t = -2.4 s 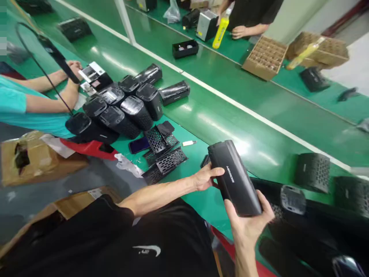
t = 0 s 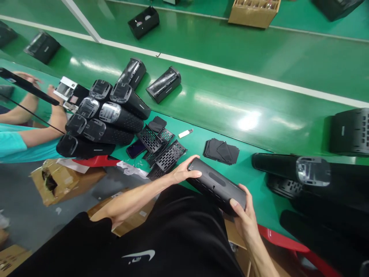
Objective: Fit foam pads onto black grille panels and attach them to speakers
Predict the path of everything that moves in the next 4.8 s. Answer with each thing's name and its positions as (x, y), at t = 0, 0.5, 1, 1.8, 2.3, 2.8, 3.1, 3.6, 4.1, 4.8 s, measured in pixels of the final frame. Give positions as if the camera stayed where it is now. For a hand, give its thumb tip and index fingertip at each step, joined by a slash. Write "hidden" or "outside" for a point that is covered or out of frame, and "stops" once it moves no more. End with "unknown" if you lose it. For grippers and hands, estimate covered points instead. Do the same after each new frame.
black speaker with grille: (217, 185) (215, 148) (238, 99) (255, 106) stops
black perforated grille panel: (171, 156) (171, 156) (171, 156) (172, 159) (217, 179) (213, 181) stops
thin black foam pad: hidden hidden hidden hidden hidden (223, 148) (223, 148) (291, 140) (232, 171) (218, 179)
left hand: (201, 173)/(201, 156) (204, 124)/(199, 117) (212, 139)/(210, 141) (157, 165)/(156, 165) (201, 168)/(204, 169) (210, 147)/(208, 146) (210, 147)/(207, 145) (211, 147)/(207, 143) (218, 147)/(227, 159) (209, 171)/(211, 168)
right hand: (233, 198)/(240, 183) (229, 153)/(233, 146) (248, 112)/(242, 118) (185, 148)/(188, 149) (229, 186)/(233, 191) (214, 151)/(214, 152) (224, 150)/(224, 153) (306, 148)/(313, 155) (251, 177)/(249, 173) (235, 180)/(233, 182)

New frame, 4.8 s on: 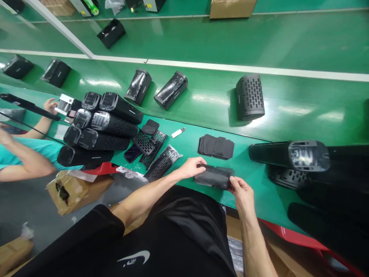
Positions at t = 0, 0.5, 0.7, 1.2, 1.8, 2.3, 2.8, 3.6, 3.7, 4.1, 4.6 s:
thin black foam pad: (214, 176) (213, 177) (215, 178) (215, 181) (214, 182) (214, 182) (213, 184) (213, 184) (213, 184) (213, 182) (212, 181)
left hand: (204, 169)/(206, 166) (198, 167)/(199, 163) (202, 165)/(199, 165) (200, 168)/(198, 162) (201, 167)/(198, 164) (201, 168)/(198, 164) (199, 167)/(197, 163) (195, 176)/(197, 162) (195, 177)/(197, 161) (192, 175)/(198, 161) (191, 173)/(197, 161)
right hand: (231, 176)/(230, 179) (228, 176)/(232, 174) (230, 174)/(234, 176) (235, 182)/(240, 181) (235, 183)/(240, 187) (231, 185)/(238, 186) (232, 183)/(237, 187) (234, 183)/(237, 186) (234, 183)/(238, 186) (235, 185)/(238, 183) (236, 183)/(237, 181)

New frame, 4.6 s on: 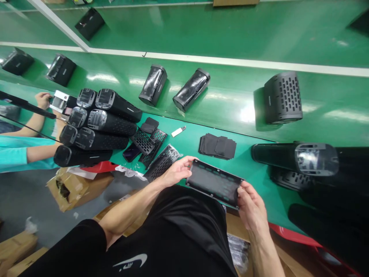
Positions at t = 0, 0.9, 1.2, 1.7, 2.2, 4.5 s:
black speaker body: (191, 89) (191, 89) (191, 89) (191, 89) (191, 89) (213, 168)
black perforated grille panel: (214, 183) (214, 182) (214, 182) (213, 182) (214, 180) (198, 151)
thin black foam pad: (214, 183) (214, 182) (214, 182) (213, 182) (214, 180) (198, 151)
left hand: (192, 175)/(198, 162) (191, 177)/(198, 161) (192, 178)/(199, 161) (192, 178)/(198, 161) (189, 165)/(196, 161) (187, 142)/(208, 142)
right hand: (238, 186)/(240, 183) (235, 185)/(238, 182) (235, 186)/(239, 183) (234, 185)/(238, 181) (237, 180)/(237, 179) (215, 173)/(257, 135)

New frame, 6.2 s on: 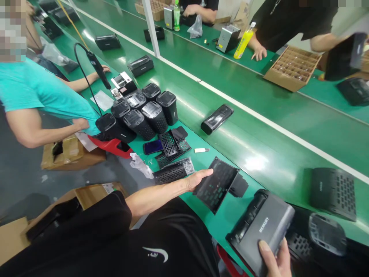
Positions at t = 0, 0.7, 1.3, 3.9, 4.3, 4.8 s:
black speaker body: (262, 231) (254, 230) (253, 227) (251, 204) (244, 209) (233, 218)
black perforated grille panel: (216, 185) (214, 186) (213, 185) hidden hidden (237, 203)
left hand: (212, 171)/(218, 179) (216, 178)/(217, 176) (216, 176)/(216, 176) (231, 176)/(232, 160) (228, 188)/(233, 166) (226, 190)/(237, 219)
right hand: (259, 239)/(276, 234) (255, 232)/(270, 231) (254, 229)/(268, 226) (242, 221)/(276, 219) (247, 233)/(270, 224) (252, 238)/(273, 208)

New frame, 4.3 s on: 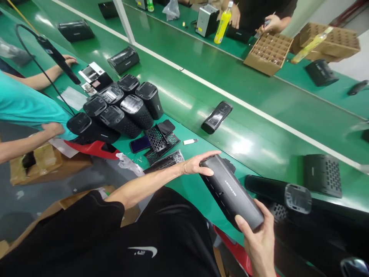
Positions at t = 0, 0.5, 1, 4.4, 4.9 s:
black speaker body: (231, 192) (229, 205) (215, 219) hidden hidden
left hand: (216, 176)/(219, 154) (215, 177)/(226, 202) unknown
right hand: (235, 213)/(254, 201) (239, 216)/(255, 186) (224, 242)/(232, 218) unknown

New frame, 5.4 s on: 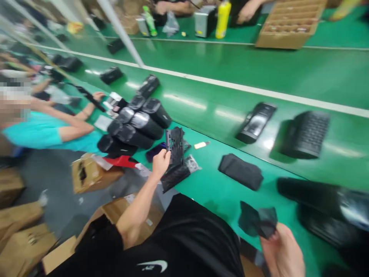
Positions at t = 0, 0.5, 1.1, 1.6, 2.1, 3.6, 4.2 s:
thin black foam pad: (258, 220) (262, 232) (229, 207) (223, 201) (232, 200) (238, 204) (237, 203)
black perforated grille panel: (175, 145) (226, 205) (227, 204) (223, 201) (232, 201) (238, 204) (238, 203)
left hand: (173, 153)/(173, 159) (233, 200)/(239, 192) (216, 195)/(219, 197) (211, 187)/(212, 183) (221, 185)/(218, 180) (218, 189)/(225, 178) (218, 189)/(225, 178)
right hand: (274, 223)/(272, 230) (281, 240)/(277, 234) (239, 210)/(236, 213) (242, 205)/(245, 207) (252, 211)/(255, 210) (261, 214)/(264, 213) (260, 212)/(263, 211)

